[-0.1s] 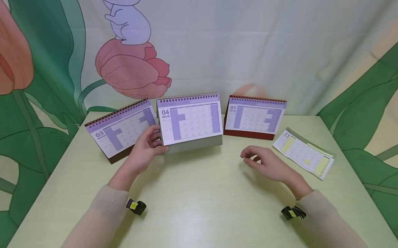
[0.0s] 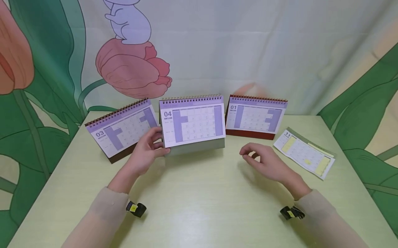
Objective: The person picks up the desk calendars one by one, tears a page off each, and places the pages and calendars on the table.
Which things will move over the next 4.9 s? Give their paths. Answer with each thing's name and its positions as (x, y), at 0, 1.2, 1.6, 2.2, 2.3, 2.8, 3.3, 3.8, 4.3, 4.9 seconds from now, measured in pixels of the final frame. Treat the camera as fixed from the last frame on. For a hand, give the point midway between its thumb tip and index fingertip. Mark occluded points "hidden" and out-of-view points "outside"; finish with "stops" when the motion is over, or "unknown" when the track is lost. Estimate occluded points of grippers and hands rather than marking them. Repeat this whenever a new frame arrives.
desk calendar with green base: (193, 125) (214, 135) (218, 135) (223, 136) (222, 136) (225, 137) (226, 137) (224, 136) (224, 138) (223, 139)
purple April calendar page: (193, 121) (215, 132) (219, 133) (224, 133) (224, 133) (226, 134) (227, 134) (226, 129) (226, 127) (229, 124)
left hand: (168, 138) (186, 147) (190, 147) (194, 148) (193, 148) (195, 148) (196, 148) (195, 147) stops
right hand: (233, 152) (216, 147) (212, 146) (211, 145) (212, 145) (210, 147) (208, 147) (215, 145) (221, 142) (227, 137)

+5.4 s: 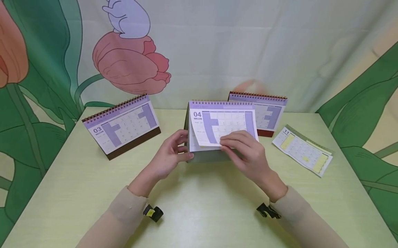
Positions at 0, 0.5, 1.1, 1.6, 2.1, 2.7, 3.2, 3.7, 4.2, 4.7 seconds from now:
purple April calendar page: (223, 125) (225, 126) (227, 128) (228, 122) (232, 122) (236, 121) (232, 121) (230, 120) (236, 116) (236, 112)
right hand: (215, 143) (214, 146) (214, 147) (220, 142) (231, 135) (238, 125) (230, 130) (224, 133) (239, 121) (242, 112)

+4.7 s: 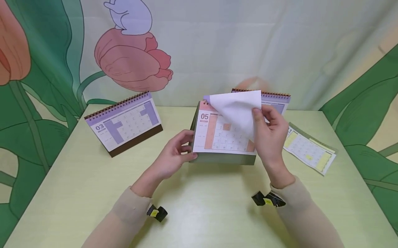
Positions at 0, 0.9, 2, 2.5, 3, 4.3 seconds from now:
desk calendar with green base: (224, 134) (221, 134) (225, 140) (222, 146) (201, 130) (199, 129)
purple April calendar page: (238, 110) (299, 96) hidden hidden (331, 106) (323, 132)
left hand: (194, 143) (185, 142) (188, 145) (182, 149) (170, 140) (170, 140)
right hand: (245, 109) (304, 96) unknown

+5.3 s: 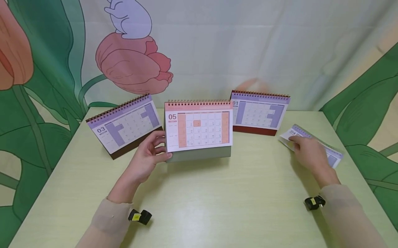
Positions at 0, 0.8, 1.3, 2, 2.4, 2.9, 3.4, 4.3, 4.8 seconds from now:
desk calendar with green base: (198, 130) (192, 127) (192, 118) (192, 111) (196, 111) (196, 115) stops
left hand: (170, 143) (167, 141) (168, 135) (171, 127) (172, 125) (171, 127) (174, 128) (159, 149) (140, 159)
right hand: (277, 139) (273, 146) (270, 144) (265, 147) (259, 152) (251, 157) (246, 159) (245, 162) (247, 163)

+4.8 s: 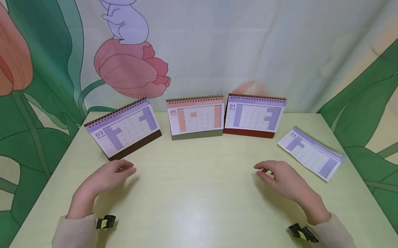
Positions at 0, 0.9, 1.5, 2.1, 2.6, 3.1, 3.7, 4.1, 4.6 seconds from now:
March desk calendar with brown base: (123, 129) (123, 129) (123, 129) (123, 128) (122, 122) (120, 119) (120, 122) (120, 126) (134, 131)
left hand: (138, 162) (116, 155) (117, 149) (117, 149) (115, 143) (112, 139) (108, 139) (107, 143) (114, 147)

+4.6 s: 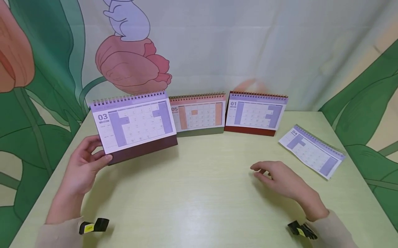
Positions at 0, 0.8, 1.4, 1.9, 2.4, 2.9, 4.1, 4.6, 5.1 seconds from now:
March desk calendar with brown base: (135, 128) (167, 135) (184, 136) (201, 139) (203, 138) (204, 138) (202, 136) (201, 136) (204, 138)
left hand: (115, 144) (142, 148) (157, 148) (170, 150) stops
right hand: (243, 166) (227, 160) (211, 153) (206, 149) (208, 146) (210, 144) (211, 145) (213, 146) (217, 144)

